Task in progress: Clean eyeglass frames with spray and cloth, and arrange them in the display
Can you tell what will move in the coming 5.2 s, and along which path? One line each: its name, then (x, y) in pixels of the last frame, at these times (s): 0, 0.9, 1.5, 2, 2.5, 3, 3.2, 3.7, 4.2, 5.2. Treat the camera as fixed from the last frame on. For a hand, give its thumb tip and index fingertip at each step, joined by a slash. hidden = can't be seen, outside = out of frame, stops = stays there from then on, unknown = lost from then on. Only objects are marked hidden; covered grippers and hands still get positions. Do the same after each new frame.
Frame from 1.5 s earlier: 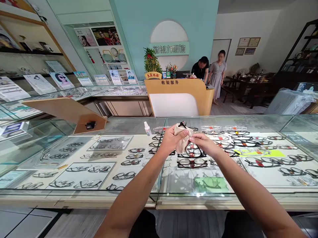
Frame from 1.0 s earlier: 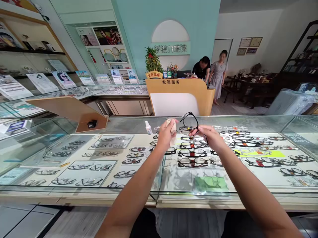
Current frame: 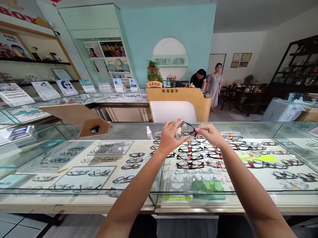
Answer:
black-framed eyeglasses: (194, 132) (184, 94) (184, 94) (185, 95) (184, 97) (184, 97) (184, 97) (184, 97) (184, 97) (183, 94)
beige cleaning cloth: (178, 132) (159, 104) (160, 107) (161, 108) (163, 107) stops
left hand: (190, 136)/(184, 120) (177, 104)/(163, 88) (176, 103)/(162, 90) (179, 104)/(165, 92) (179, 104)/(166, 92) (179, 104)/(166, 92) (179, 104)/(166, 92) (179, 104)/(166, 91) (178, 104)/(166, 91) (179, 101)/(166, 86)
right hand: (195, 128)/(193, 135) (196, 104)/(203, 87) (197, 104)/(201, 87) (196, 104)/(201, 90) (194, 105)/(198, 95) (194, 105)/(197, 96) (194, 105)/(197, 96) (193, 106)/(196, 97) (193, 106)/(196, 97) (193, 106)/(204, 83)

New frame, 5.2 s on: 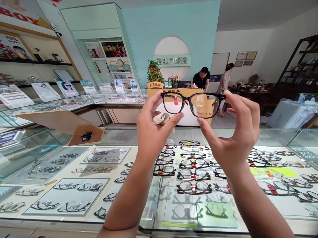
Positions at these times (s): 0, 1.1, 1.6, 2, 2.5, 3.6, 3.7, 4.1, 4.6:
black-framed eyeglasses: (189, 103) (195, 106) (197, 107) (195, 107) (194, 106) (198, 106) (198, 106) (197, 105) (195, 108)
beige cleaning cloth: (161, 119) (164, 124) (164, 124) (163, 124) (164, 120) (168, 124) (169, 123) (169, 123) (168, 125)
left hand: (183, 113)/(164, 91) (192, 120)/(161, 91) (193, 122)/(164, 93) (190, 117)/(167, 97) (187, 116)/(171, 99) (193, 119)/(167, 94) (194, 119)/(167, 92) (195, 119)/(166, 88) (195, 119)/(163, 96)
right hand: (203, 121)/(222, 88) (232, 102)/(227, 95) (230, 100)/(226, 100) (225, 100)/(222, 106) (226, 99)/(221, 108) (226, 100)/(220, 104) (226, 99)/(220, 103) (227, 100)/(221, 101) (224, 101)/(219, 109)

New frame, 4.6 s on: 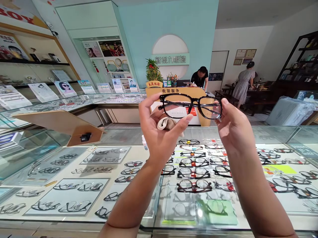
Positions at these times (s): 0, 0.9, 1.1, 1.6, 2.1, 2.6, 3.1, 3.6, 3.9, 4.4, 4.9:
black-framed eyeglasses: (194, 106) (189, 112) (187, 117) (183, 119) (153, 186) (155, 189) (155, 188) (160, 189) stops
dark-framed eyeglasses with red tag: (165, 170) (165, 170) (165, 170) (165, 170) (165, 170) (163, 170) (161, 167) (169, 148) (172, 150) (172, 149) (173, 145)
beige cleaning cloth: (166, 124) (179, 140) (178, 144) (162, 141) (154, 151) (158, 162) (155, 159) (158, 158) (158, 160) (159, 156) (160, 153)
left hand: (193, 117)/(161, 94) (185, 107)/(186, 118) (184, 110)/(184, 123) (166, 126)/(166, 130) (158, 155)/(157, 155) (161, 172)/(161, 170) (162, 168)/(161, 167) (167, 149)/(166, 151) (169, 152)/(167, 154) (171, 161)/(172, 152) (172, 152)/(171, 146)
right hand: (223, 98)/(218, 107) (195, 123)/(190, 120) (194, 127)/(188, 127) (189, 137)/(183, 135) (157, 190)/(160, 192) (160, 193)/(162, 195) (159, 193)/(162, 197) (172, 159)/(173, 158) (172, 158)/(173, 163) (174, 157)/(176, 163) (194, 139)/(195, 137)

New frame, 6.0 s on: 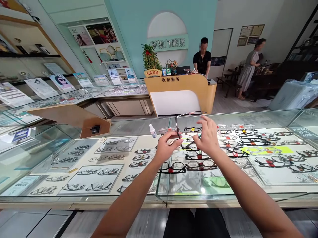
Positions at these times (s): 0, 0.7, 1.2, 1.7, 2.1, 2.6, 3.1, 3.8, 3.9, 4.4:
dark-framed eyeglasses with red tag: (179, 129) (183, 136) (193, 129) (193, 128) (198, 112) (198, 109) (191, 113) (203, 102) (206, 101) (213, 121)
beige cleaning cloth: (173, 140) (174, 145) (147, 131) (149, 131) (164, 129) (172, 132) (171, 111) (178, 113) (171, 108) (149, 127)
small white spray bottle: (153, 131) (153, 131) (152, 130) (151, 126) (160, 110) (168, 110) (177, 107) (187, 111) (180, 102) (150, 124)
left hand: (183, 139)/(180, 136) (189, 150)/(177, 137) (156, 128)/(146, 124) (155, 130)/(153, 131) (171, 115)/(166, 111) (155, 85)/(173, 119) (182, 97)/(178, 117) (193, 105)/(183, 122) (187, 104)/(181, 115) (156, 125)/(153, 127)
right hand: (196, 134)/(196, 124) (181, 141)/(181, 140) (191, 131)/(190, 132) (191, 130)/(191, 131) (196, 114)/(194, 116) (199, 109)/(195, 114) (191, 114)/(188, 119) (203, 100)/(196, 105) (206, 99)/(199, 104) (214, 120)/(211, 123)

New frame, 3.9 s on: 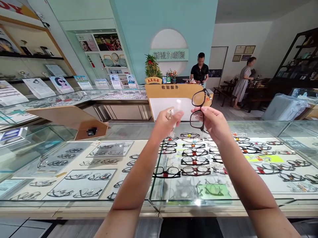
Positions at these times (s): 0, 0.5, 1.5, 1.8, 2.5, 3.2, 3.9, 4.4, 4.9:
dark-framed eyeglasses with red tag: (199, 109) (207, 127) (206, 127) (206, 128) (197, 127) (196, 104) (194, 104) (191, 106) (193, 104)
beige cleaning cloth: (169, 114) (147, 132) (143, 129) (141, 128) (174, 135) (181, 130) (191, 123) (187, 122) (191, 120)
small white spray bottle: (177, 109) (149, 129) (147, 134) stops
left hand: (183, 111)/(178, 121) (153, 131)/(151, 132) (152, 129)/(142, 132) (145, 127)/(137, 124) (174, 123)/(172, 128) unknown
right hand: (200, 108)/(195, 112) (208, 126)/(205, 129) (207, 127)/(204, 130) (206, 127)/(204, 131) (199, 127)/(195, 129) (201, 102)/(194, 104) (198, 103)/(192, 106) (192, 107)/(184, 109) (196, 103)/(191, 105)

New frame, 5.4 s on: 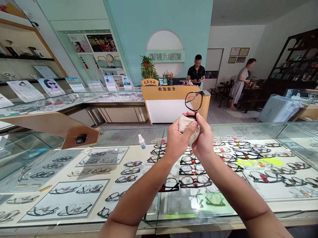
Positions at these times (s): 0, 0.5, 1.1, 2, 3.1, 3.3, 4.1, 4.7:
dark-framed eyeglasses with red tag: (193, 113) (193, 114) (195, 111) (193, 111) (188, 123) stops
beige cleaning cloth: (189, 128) (189, 130) (188, 129) (176, 124) (178, 122) (178, 124) (176, 120) (177, 120)
left hand: (199, 121)/(195, 120) (194, 117)/(193, 119) (195, 124)/(194, 123) (175, 108)/(180, 119) (188, 117)/(181, 117) (182, 113)/(180, 119) (184, 114)/(178, 113) (185, 115)/(181, 114)
right hand: (196, 113)/(188, 114) (196, 116)/(186, 117) (198, 111)/(192, 111) (196, 112)/(191, 115) (187, 123)/(189, 131) (186, 126)/(185, 134) (183, 124)/(183, 132) (186, 123)/(183, 128)

